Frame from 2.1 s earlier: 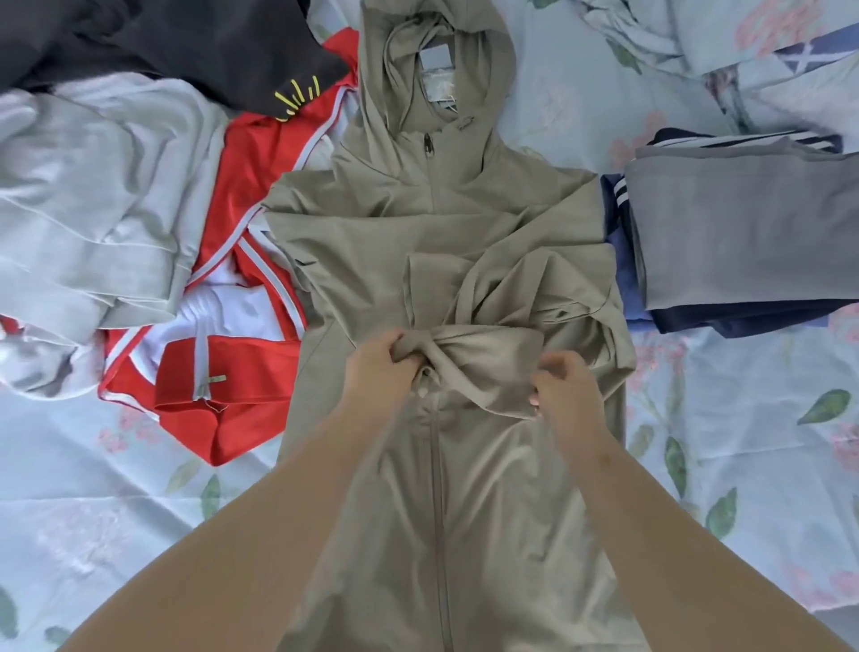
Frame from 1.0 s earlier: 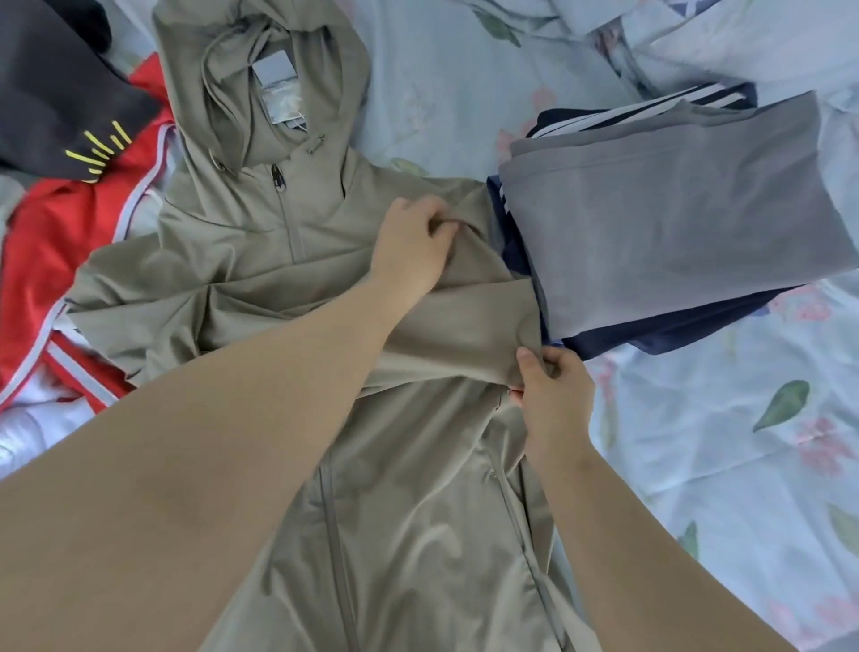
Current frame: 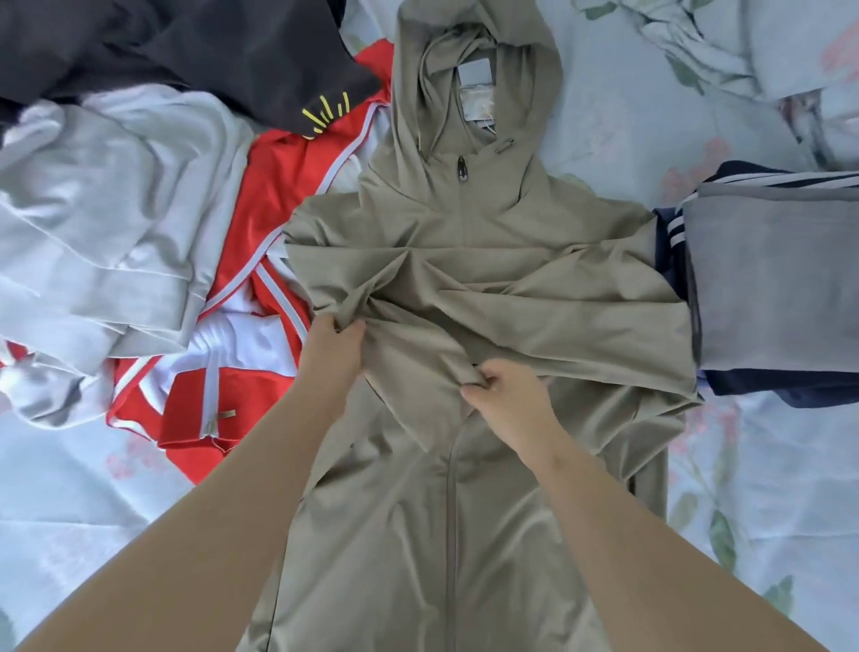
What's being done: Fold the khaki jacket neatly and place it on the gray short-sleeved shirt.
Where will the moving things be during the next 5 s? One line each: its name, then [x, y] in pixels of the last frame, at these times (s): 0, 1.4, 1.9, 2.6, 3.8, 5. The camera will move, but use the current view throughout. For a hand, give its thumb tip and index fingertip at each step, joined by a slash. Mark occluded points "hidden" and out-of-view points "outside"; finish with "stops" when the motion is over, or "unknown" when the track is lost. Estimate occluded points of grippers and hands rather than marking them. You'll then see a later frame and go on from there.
khaki hooded jacket: [470, 356] [456, 361] [452, 357] [450, 361] [414, 395] [468, 363]
left hand: [357, 321]/[359, 326] [330, 334]/[320, 328] [299, 314]/[314, 280] [139, 303]/[153, 326] [126, 307]/[121, 327] [331, 304]/[296, 291]
right hand: [463, 386]/[465, 390] [495, 320]/[483, 291] [478, 280]/[482, 236] [406, 365]/[411, 335] [365, 399]/[384, 361] [511, 364]/[514, 338]

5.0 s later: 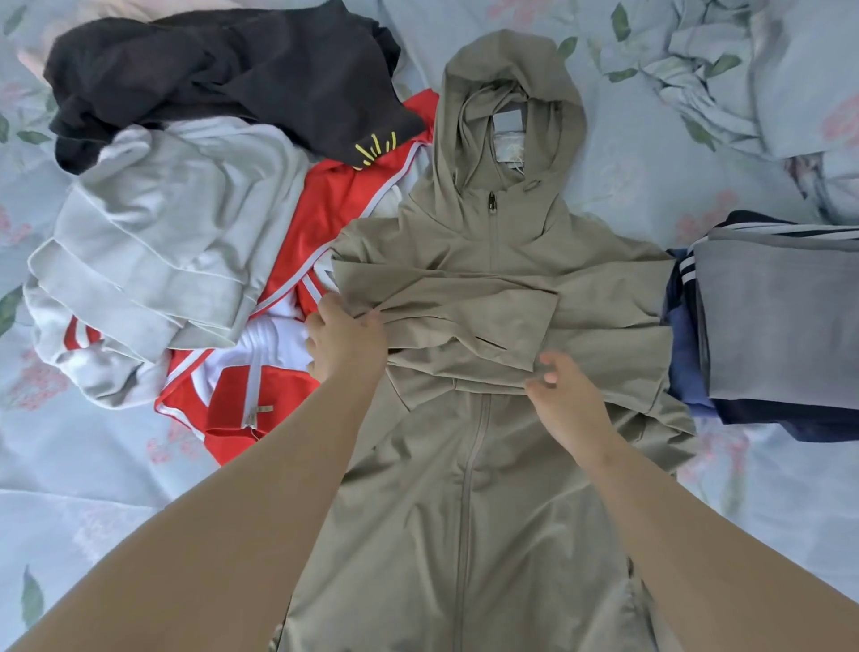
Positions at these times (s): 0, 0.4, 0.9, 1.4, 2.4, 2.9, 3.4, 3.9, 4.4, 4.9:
khaki hooded jacket: [490, 376] [486, 366] [487, 346] [485, 287] [486, 315] [497, 322] [487, 381] [486, 422] [483, 477] [480, 475]
left hand: [368, 313]/[337, 300] [345, 318]/[348, 312] [452, 296]/[455, 277] [440, 232]/[430, 207] [417, 176]/[428, 204] [451, 264]/[455, 245] [443, 314]/[437, 309] [446, 369]/[444, 356] [434, 516]/[417, 460] outside/[442, 618]
right hand: [530, 380]/[533, 357] [528, 368]/[530, 341] [519, 306]/[515, 291] [518, 151]/[518, 129] [520, 238]/[510, 223] [590, 225]/[570, 245] [530, 319]/[537, 317] [542, 374]/[534, 371] [547, 524]/[557, 494] outside/[546, 648]

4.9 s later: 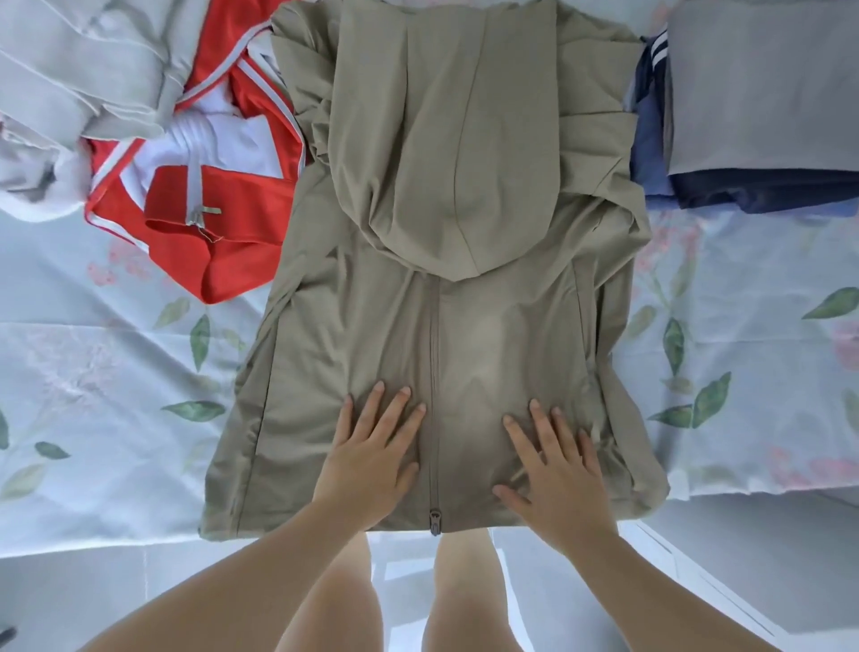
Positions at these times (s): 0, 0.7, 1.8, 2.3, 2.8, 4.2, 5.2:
khaki hooded jacket: [446, 282] [443, 284] [445, 262] [453, 240] [478, 180] [454, 201] [473, 337]
left hand: [412, 466]/[413, 410] [343, 532]/[398, 473] [465, 468]/[432, 370] [347, 383]/[356, 373] [306, 232]/[328, 216] [368, 286]/[405, 280] [433, 369]/[432, 310]
right hand: [495, 491]/[509, 426] [565, 533]/[506, 465] [550, 396]/[532, 386] [563, 402]/[570, 384] [638, 259]/[623, 248] [558, 306]/[513, 286] [716, 400]/[709, 383]

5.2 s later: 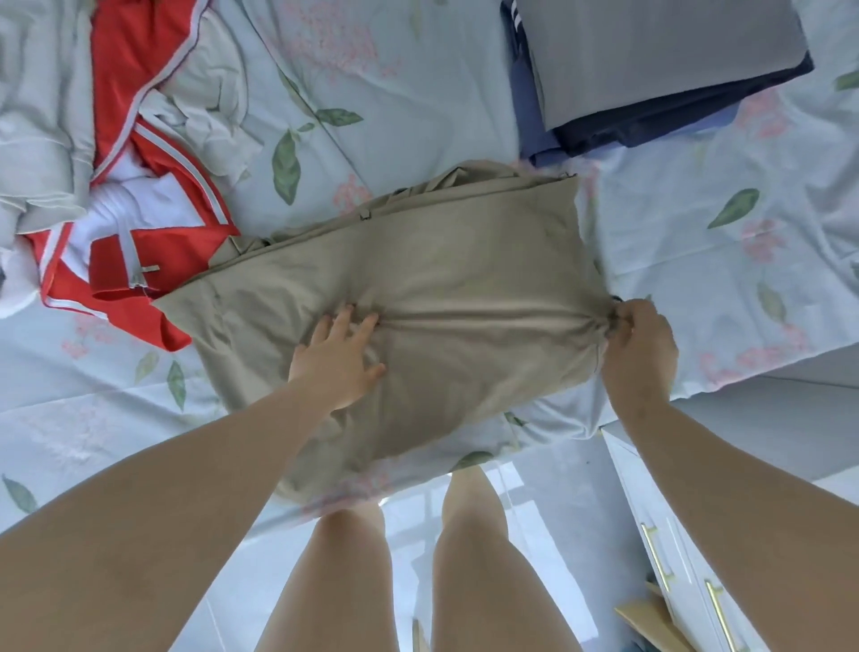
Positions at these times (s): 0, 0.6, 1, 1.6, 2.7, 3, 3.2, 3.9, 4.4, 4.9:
khaki hooded jacket: [409, 323] [423, 319] [416, 318] [416, 340] [452, 187] [384, 185] [407, 370] [418, 392] [417, 356] [431, 360]
left hand: [383, 359]/[372, 307] [396, 264]/[371, 190] [398, 266]/[378, 212] [371, 258]/[359, 247] [282, 79]/[289, 69] [206, 215]/[234, 218] [299, 383]/[301, 406] [321, 377]/[266, 370] [311, 312]/[272, 301] [364, 359]/[353, 369]
right hand: [627, 326]/[622, 311] [472, 364]/[497, 399] [424, 390]/[444, 384] [477, 388]/[485, 377] [698, 144]/[688, 128] [556, 226]/[544, 214] [500, 391]/[507, 385] [501, 355]/[531, 338] [524, 297]/[542, 266] [507, 338]/[513, 332]

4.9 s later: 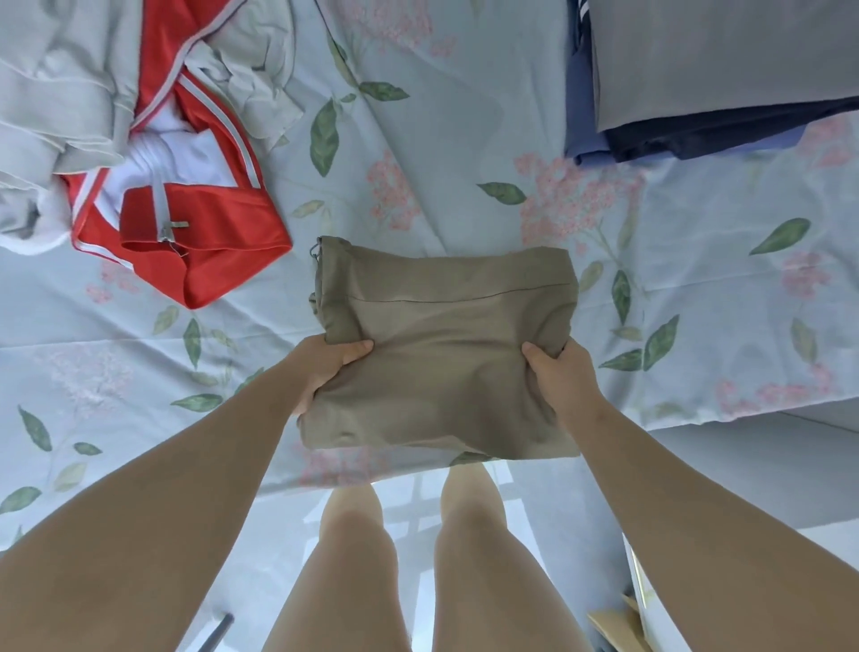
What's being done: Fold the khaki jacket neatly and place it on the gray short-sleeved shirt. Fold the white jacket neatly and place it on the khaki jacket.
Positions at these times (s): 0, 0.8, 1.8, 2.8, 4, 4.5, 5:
khaki hooded jacket: [446, 352] [713, 256] hidden hidden hidden hidden hidden
white jacket with red stripes: [60, 101] [60, 101] [60, 101] [18, 73] hidden hidden hidden
left hand: [379, 343]/[367, 350] [590, 199]/[575, 178] unknown
right hand: [525, 340]/[532, 335] [828, 225]/[837, 195] unknown

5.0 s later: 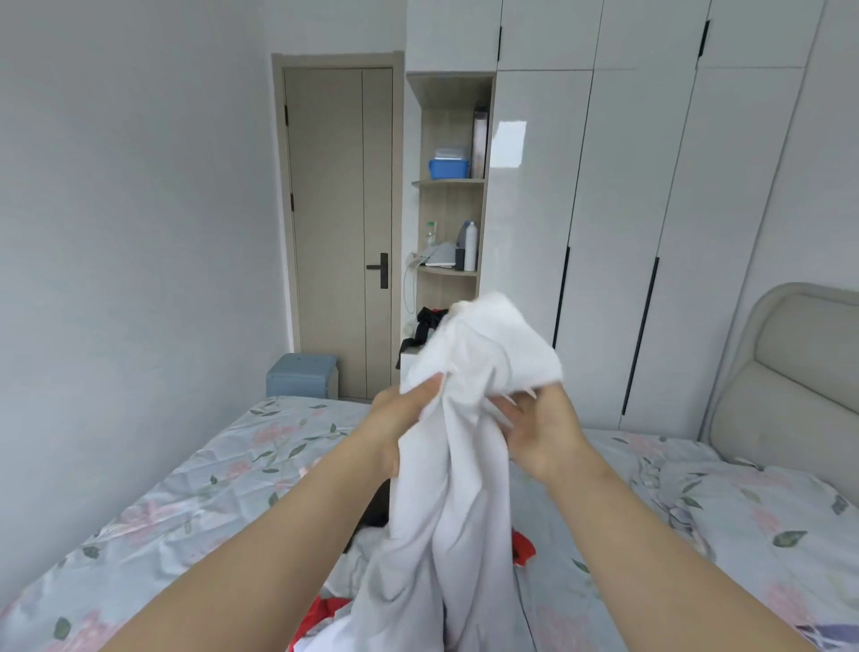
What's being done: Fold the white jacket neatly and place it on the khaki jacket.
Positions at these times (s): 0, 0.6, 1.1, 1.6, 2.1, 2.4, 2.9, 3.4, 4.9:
white jacket with red stripes: [454, 484] [440, 497] [488, 545] [458, 531] outside outside outside outside outside
left hand: [444, 374]/[440, 387] [372, 352]/[365, 390] [469, 409]/[463, 425] [420, 416]/[404, 379] [442, 565]/[442, 566] [465, 608]/[458, 567] [422, 562]/[436, 586] [410, 579]/[386, 581] [378, 560]/[380, 567]
right hand: [515, 356]/[499, 354] [494, 383]/[481, 383] [485, 444]/[484, 431] [512, 418]/[507, 415] [495, 573]/[501, 582] outside [496, 618]/[500, 598] [519, 587]/[515, 592] outside

